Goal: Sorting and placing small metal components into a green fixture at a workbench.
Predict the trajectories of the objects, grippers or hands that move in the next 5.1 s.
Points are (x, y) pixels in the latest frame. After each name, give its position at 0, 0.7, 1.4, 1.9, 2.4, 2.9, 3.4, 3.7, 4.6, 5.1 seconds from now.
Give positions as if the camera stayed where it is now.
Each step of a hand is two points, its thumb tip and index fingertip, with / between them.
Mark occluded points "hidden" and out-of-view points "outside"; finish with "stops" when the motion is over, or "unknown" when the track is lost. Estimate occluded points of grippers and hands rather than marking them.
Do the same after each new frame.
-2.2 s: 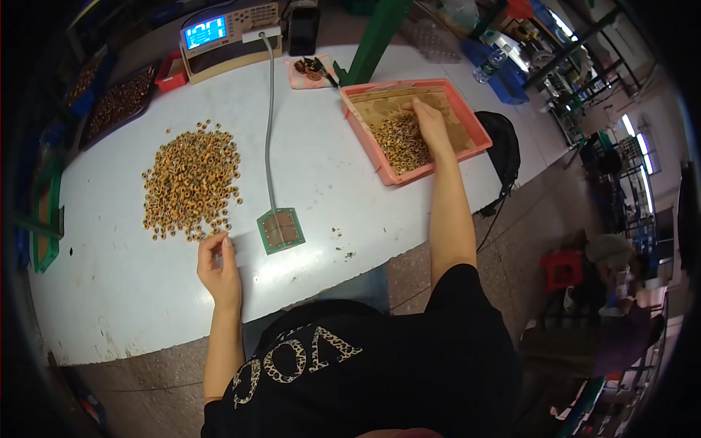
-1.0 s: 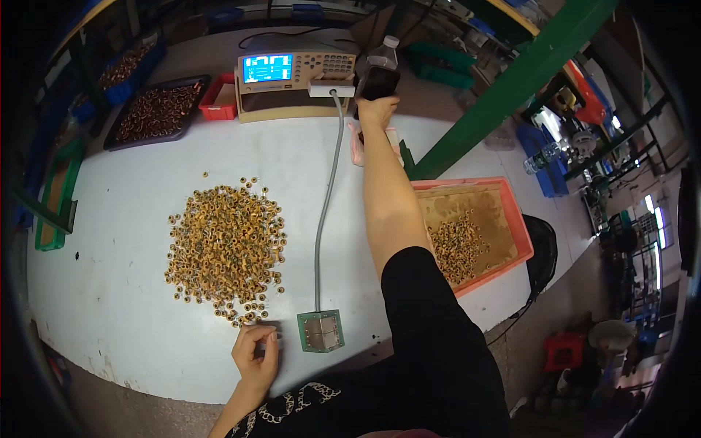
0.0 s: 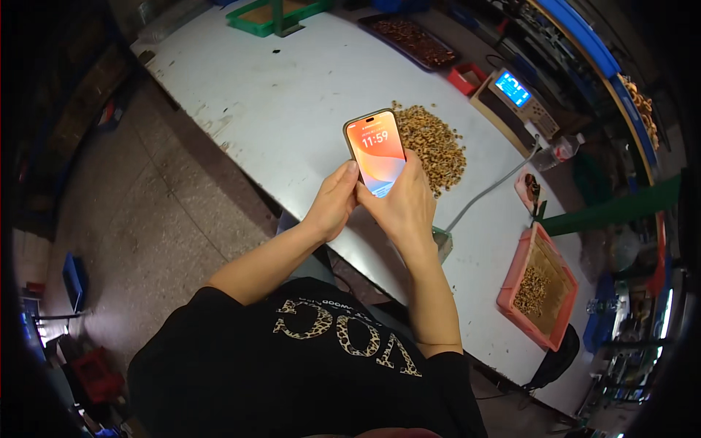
black smartphone: (377, 153) (274, 147) stops
small yellow ring coil: hidden hidden (453, 227) (450, 250) (443, 246) (439, 245) hidden hidden hidden hidden
small yellow ring coil: hidden hidden hidden hidden hidden (404, 236) (417, 254) (430, 254) (441, 247) hidden
small yellow ring coil: hidden hidden hidden hidden hidden hidden (401, 218) (404, 222) (413, 236) (427, 251)
left hand: (354, 166)/(375, 163) (263, 123)/(268, 135) (390, 197)/(397, 190) (394, 212)/(396, 209) (394, 226)/(398, 224) (401, 241)/(408, 233) (410, 259)/(416, 242) (412, 253)/(417, 239) (405, 242)/(410, 234) (420, 253)/(420, 248)
right hand: (363, 186)/(405, 154) (454, 212)/(453, 209) (451, 234)/(452, 224) (448, 255)/(451, 246) (446, 256)/(447, 248) (444, 255)/(443, 246) (430, 261)/(430, 255) (430, 260)/(430, 255) (443, 254)/(446, 248) (431, 259)/(431, 251)

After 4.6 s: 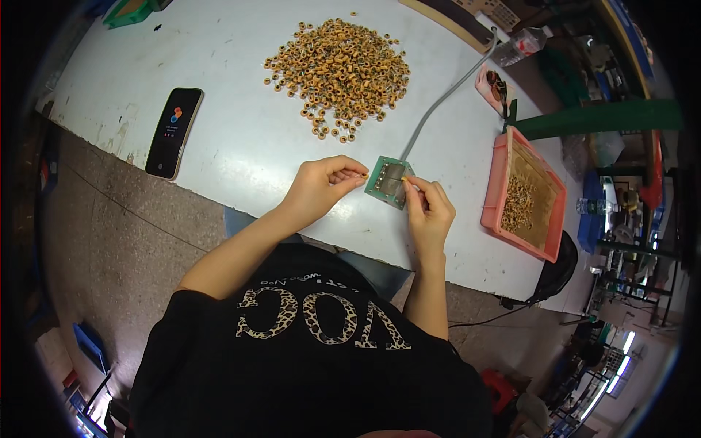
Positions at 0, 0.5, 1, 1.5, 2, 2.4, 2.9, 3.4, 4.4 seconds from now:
small yellow ring coil: (365, 176) (385, 192) (407, 180) (405, 178) hidden hidden hidden hidden hidden
small yellow ring coil: hidden hidden hidden hidden hidden (385, 189) (403, 178) (395, 177) (402, 179)
small yellow ring coil: hidden hidden hidden hidden hidden (345, 152) (351, 160) (357, 168) (370, 176)
left hand: (358, 184)/(361, 173) (377, 196)/(377, 189) (346, 158)/(348, 150) (349, 167)/(349, 160) (371, 168)/(375, 164) (377, 188)/(383, 182) (347, 162)/(351, 155) (352, 172)/(357, 168) (362, 183)/(366, 173)
right hand: (408, 186)/(409, 179) (393, 199)/(391, 188) (410, 189)/(411, 180) (409, 187)/(410, 179) (408, 187)/(408, 181) (392, 195)/(391, 187) (409, 187)/(408, 180) stops

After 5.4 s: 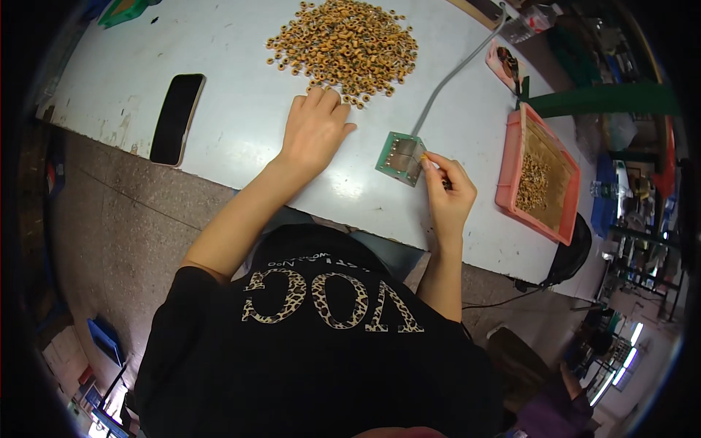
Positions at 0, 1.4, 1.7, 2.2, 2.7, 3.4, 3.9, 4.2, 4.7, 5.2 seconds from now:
small yellow ring coil: hidden (400, 168) (402, 171) (396, 187) (396, 179) (423, 158) (418, 154) (417, 157) hidden hidden
small yellow ring coil: hidden hidden hidden hidden hidden hidden (365, 135) (374, 149) (398, 182) (419, 154)
left hand: (348, 126)/(350, 114) (389, 167)/(394, 159) (387, 172)/(389, 170) (381, 185)/(384, 184) (384, 189)/(383, 181) (350, 149)/(353, 138) (357, 146)/(359, 138) (367, 157)/(371, 147) (386, 184)/(391, 170) (353, 149)/(349, 138)
right hand: (427, 165)/(428, 157) (403, 174)/(403, 159) (404, 178)/(403, 165) (397, 193)/(396, 184) (400, 185)/(399, 174) (425, 167)/(427, 159) (421, 165)/(422, 157) (422, 165)/(423, 157) (405, 183)/(401, 171) (423, 164)/(422, 153)

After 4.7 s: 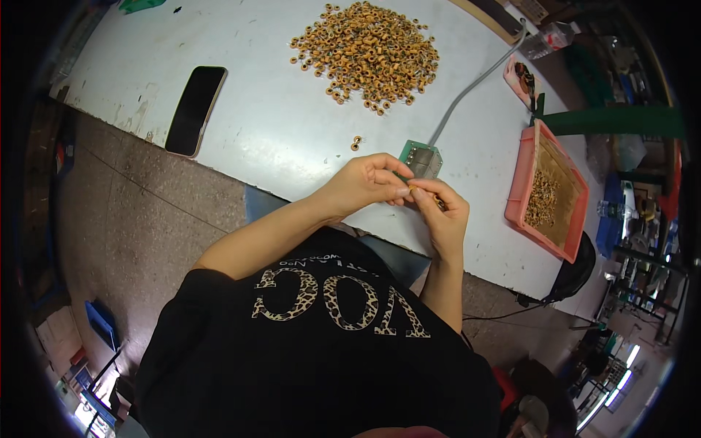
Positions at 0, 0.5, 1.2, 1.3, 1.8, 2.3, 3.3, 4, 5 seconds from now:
small yellow ring coil: (410, 189) (432, 163) (427, 166) (434, 163) (432, 161) hidden hidden hidden hidden
small yellow ring coil: (355, 146) (362, 145) (372, 145) (381, 138) (385, 146) (436, 172) (431, 160) hidden hidden
small yellow ring coil: hidden hidden hidden hidden hidden hidden (394, 160) (402, 169) (434, 166)
left hand: (398, 191)/(404, 178) (368, 154)/(364, 144) (374, 151)/(376, 143) (377, 148)/(379, 139) (380, 143)/(387, 144) (407, 173)/(415, 171) (388, 165)/(397, 156) (395, 173)/(402, 162) (393, 172)/(401, 161)
right hand: (417, 191)/(413, 179) (435, 173)/(435, 162) (432, 176)/(433, 165) (434, 173)/(435, 162) (436, 172)/(435, 162) (437, 176)/(434, 165) (435, 172)/(435, 161) (440, 178)/(442, 166) (436, 174)/(438, 168)

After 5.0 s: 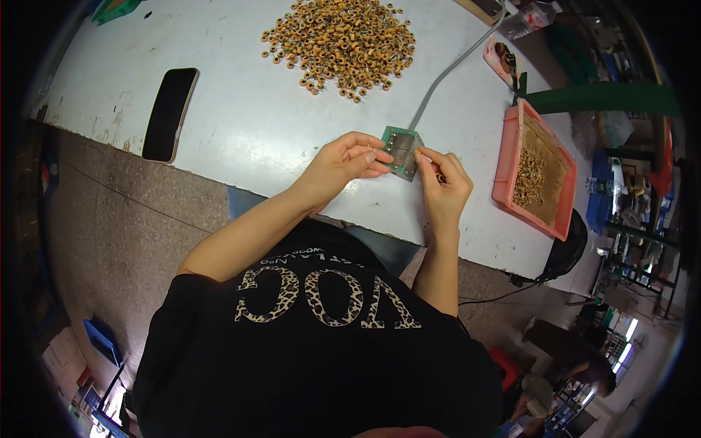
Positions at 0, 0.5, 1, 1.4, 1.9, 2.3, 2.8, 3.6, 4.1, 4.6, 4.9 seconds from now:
small yellow ring coil: hidden (387, 152) (380, 159) (386, 158) (413, 153) (416, 149) (412, 148) hidden hidden hidden hidden
small yellow ring coil: hidden hidden hidden hidden hidden hidden (354, 127) (385, 149) (419, 149) (415, 150) (413, 151)
left hand: (374, 159)/(382, 148) (375, 166)/(381, 156) (372, 159)/(379, 148) (376, 163)/(379, 153) (384, 153)/(389, 138) (358, 133)/(362, 126) (355, 134)/(354, 127) (375, 150)/(381, 141) (366, 127)/(368, 111) (351, 132)/(355, 123) (349, 139)/(351, 130)

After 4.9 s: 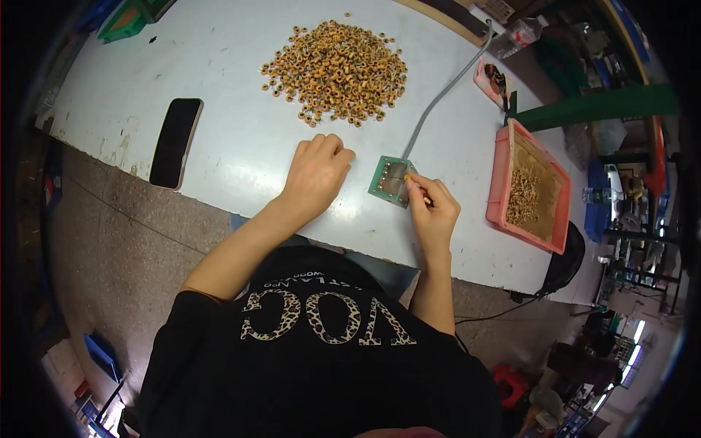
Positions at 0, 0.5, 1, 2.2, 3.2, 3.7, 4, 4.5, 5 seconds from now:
small yellow ring coil: hidden (342, 150) (342, 150) hidden (389, 184) (409, 179) (408, 177) (406, 177) hidden
small yellow ring coil: hidden hidden hidden hidden (341, 152) (340, 154) (341, 160) (351, 149) (384, 181)
left hand: (345, 168)/(347, 159) (392, 191)/(389, 187) (385, 188)/(390, 183) (357, 156)/(359, 149) (380, 188)/(386, 178) (342, 158)/(339, 149) (344, 162)/(341, 154) (345, 158)/(347, 146) (376, 186)/(382, 176)

